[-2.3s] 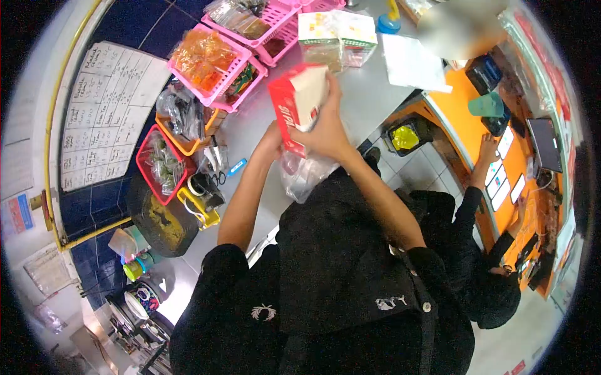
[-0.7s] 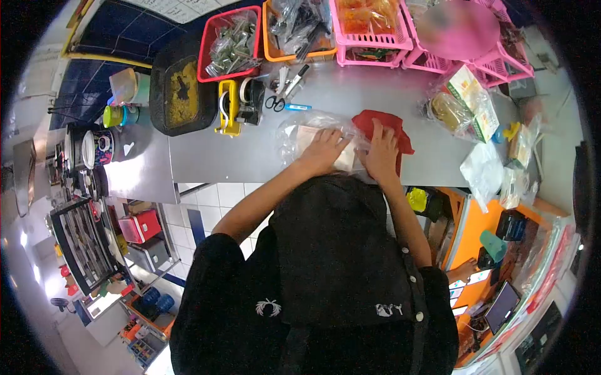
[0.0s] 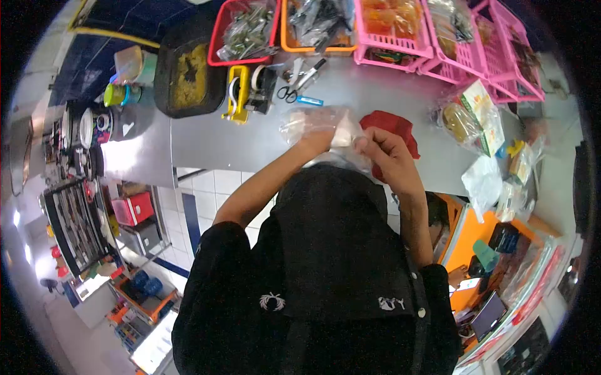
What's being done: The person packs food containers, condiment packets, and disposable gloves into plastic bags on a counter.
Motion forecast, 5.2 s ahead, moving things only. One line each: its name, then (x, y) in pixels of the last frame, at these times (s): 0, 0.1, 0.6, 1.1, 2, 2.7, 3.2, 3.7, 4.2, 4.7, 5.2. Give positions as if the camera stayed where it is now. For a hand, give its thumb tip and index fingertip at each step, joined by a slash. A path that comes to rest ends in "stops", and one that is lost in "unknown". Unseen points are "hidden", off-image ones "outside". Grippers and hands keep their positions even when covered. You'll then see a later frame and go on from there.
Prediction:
red and white food box: (336, 128) (333, 129) (313, 123) (314, 118) (333, 131) stops
clear plastic bag: (321, 133) (326, 135) (315, 144) (323, 129) (329, 153) (322, 150) stops
plastic pack of black cutlery: (317, 21) (317, 21) (317, 21) (317, 21) (317, 5) outside outside (314, 13) stops
left hand: (334, 137)/(341, 108) (327, 144)/(332, 118) (249, 145)/(250, 134) (267, 147)/(246, 89) (333, 37)/(317, 5) (287, 4)/outside (298, 12)/outside (319, 62)/(315, 36) (393, 212)/(407, 195) (388, 222)/(395, 211) (416, 163)/(417, 152)
right hand: (358, 145)/(356, 152) (365, 125)/(359, 127) (357, 156)/(353, 134) (388, 97)/(387, 93) (387, 134)/(388, 127) (391, 122)/(391, 116) (392, 120)/(391, 114) (404, 143)/(403, 136) (422, 220)/(424, 214) (407, 265)/(410, 260) (353, 225)/(355, 225)

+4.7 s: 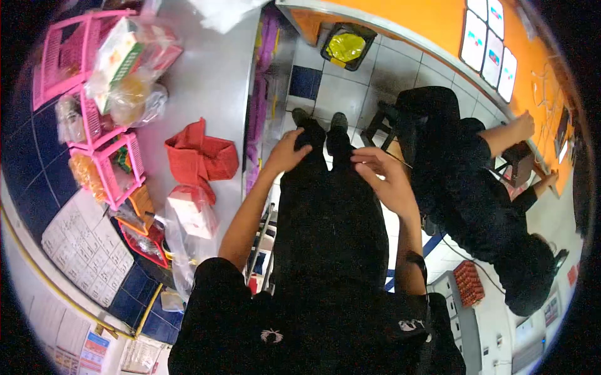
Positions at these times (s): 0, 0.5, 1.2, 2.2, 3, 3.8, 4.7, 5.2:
yellow pack of disposable gloves: hidden (247, 47) (288, 91) (305, 199) (239, 209) (364, 203) (383, 226) (398, 249)
yellow pack of disposable gloves: hidden hidden hidden (274, 175) (273, 76) (263, 78) (263, 78) hidden
left hand: (311, 144)/(302, 125) (270, 59)/(257, 56) (279, 110)/(282, 102) (291, 219)/(292, 181) (240, 233)/(230, 209) (320, 194)/(326, 165) (349, 204)/(363, 169) (384, 232)/(391, 220)
right hand: (359, 164)/(356, 150) (338, 160)/(341, 155) (335, 116)/(340, 104) (341, 191)/(333, 161) (269, 87)/(283, 75) (419, 226)/(422, 214) (415, 266)/(416, 248) (416, 269)/(424, 267)

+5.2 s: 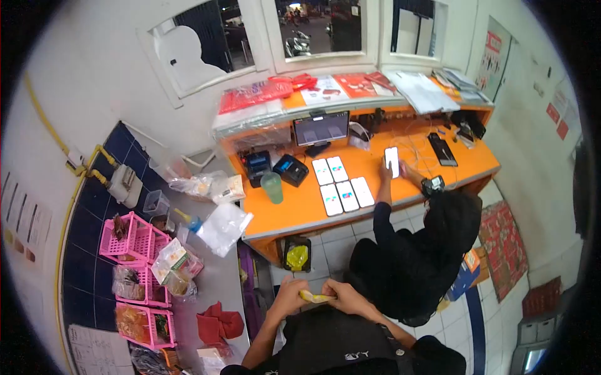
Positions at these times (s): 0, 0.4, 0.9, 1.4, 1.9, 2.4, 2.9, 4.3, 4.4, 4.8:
yellow pack of disposable gloves: (315, 296) (308, 287) (310, 289) (323, 299) (322, 303) (315, 304) (311, 308) (298, 288) (299, 290) (311, 300)
left hand: (310, 299)/(305, 289) (303, 286)/(296, 284) (303, 289)/(294, 287) (318, 302)/(314, 293) (317, 303)/(316, 295) (313, 308)/(312, 300) (313, 310)/(315, 302) (287, 290)/(285, 285) (291, 292)/(290, 286) (305, 300)/(301, 295)
right hand: (328, 297)/(328, 292) (323, 297)/(324, 293) (319, 297)/(318, 290) (326, 301)/(329, 294) (329, 302)/(331, 298) (326, 303)/(323, 297) (322, 315)/(322, 310) (305, 298)/(305, 291) (307, 296)/(305, 287) (318, 290)/(318, 282)

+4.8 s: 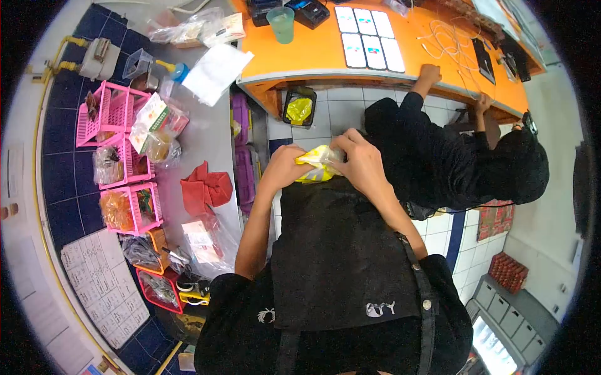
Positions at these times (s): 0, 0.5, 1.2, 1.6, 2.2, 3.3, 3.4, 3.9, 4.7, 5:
red and white food box: (201, 242) (201, 242) (201, 242) (201, 242) (201, 242) (201, 242) (201, 242) (200, 244) (221, 276) (217, 274)
clear plastic bag: (212, 248) (212, 248) (212, 248) (212, 248) (213, 255) (192, 277) (190, 280) (195, 257) (205, 287) (204, 283)
yellow pack of disposable gloves: (317, 164) (305, 173) (202, 237) (142, 246) (140, 251) stops
clear disposable glove: (334, 157) (327, 149) (282, 229) (267, 267) (262, 279) (192, 280) (179, 274) hidden hidden hidden
left hand: (312, 163)/(308, 156) (308, 177)/(307, 160) (178, 250)/(173, 236) (126, 256)/(117, 268) (232, 279)/(225, 276) (181, 304)/(160, 292) (177, 306)/(162, 294) (179, 301)/(168, 284) (173, 333)/(174, 313) (179, 325)/(175, 310)
right hand: (334, 153)/(336, 141) (342, 135)/(342, 133) (275, 188)/(275, 193) (274, 269)/(256, 264) (259, 274)/(258, 274) (183, 273)/(181, 275) (176, 269)/(173, 270) (192, 247)/(186, 245) (209, 279)/(207, 269) (224, 276)/(211, 268)

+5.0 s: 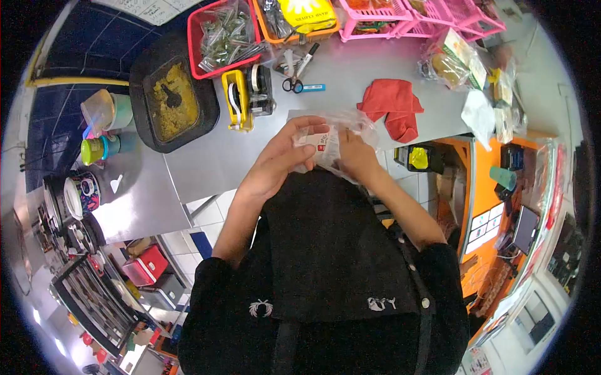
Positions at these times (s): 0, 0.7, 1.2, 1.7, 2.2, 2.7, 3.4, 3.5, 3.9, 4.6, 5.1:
red and white food box: (329, 145) (365, 170) (354, 153) (336, 148) (346, 140) (372, 184) (415, 176) (424, 159) (373, 163) (306, 135) (306, 132)
clear plastic bag: (336, 142) (349, 159) (339, 150) (321, 142) (336, 152) (403, 188) (436, 186) (435, 186) (397, 174) (312, 133) (305, 132)
left hand: (311, 145)/(319, 120) (348, 175)/(349, 135) (348, 163)/(344, 134) (344, 146)/(346, 135) (355, 166)/(362, 146) (380, 148)/(398, 133) (396, 204)/(405, 124) (393, 195)/(398, 118) (342, 102)/(365, 118) (306, 140)/(306, 131) (306, 139)/(306, 134)
right hand: (333, 158)/(334, 135) (378, 174)/(388, 143) (318, 180)/(313, 162) (333, 157)/(357, 126) (331, 138)/(334, 121) (398, 148)/(384, 119) (452, 152)/(436, 112) (464, 153)/(449, 116) (398, 147)/(403, 121) (301, 82)/(301, 87) (284, 49)/(289, 51)

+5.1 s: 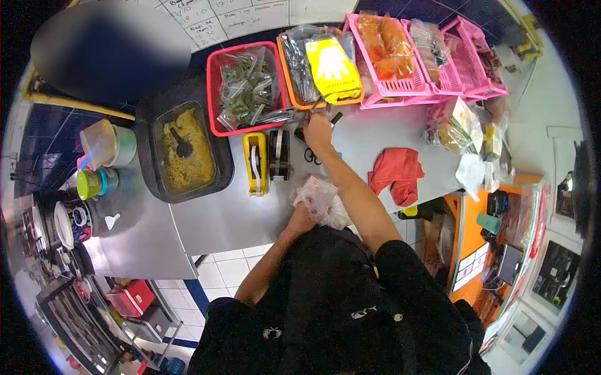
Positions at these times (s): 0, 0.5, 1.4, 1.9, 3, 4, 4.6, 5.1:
red and white food box: (322, 202) (321, 201) (350, 210) (347, 207) (347, 207) (348, 209) (352, 214) (346, 212)
clear plastic bag: (320, 200) (321, 201) (350, 206) (342, 195) (339, 202) (342, 198) (349, 204) (344, 198)
left hand: (323, 210)/(323, 204) (325, 219)/(323, 210) (347, 214)/(348, 208) (338, 198)/(338, 193) (344, 200)/(339, 200) (347, 210)/(343, 205) (352, 215)/(351, 209) (346, 210)/(347, 201)
right hand: (308, 115)/(311, 116) (305, 128)/(303, 123) (352, 213)/(353, 207) (348, 226)/(351, 215) (349, 215)/(351, 211) (344, 209)/(345, 199) (356, 214)/(355, 210) (346, 216)/(345, 213)

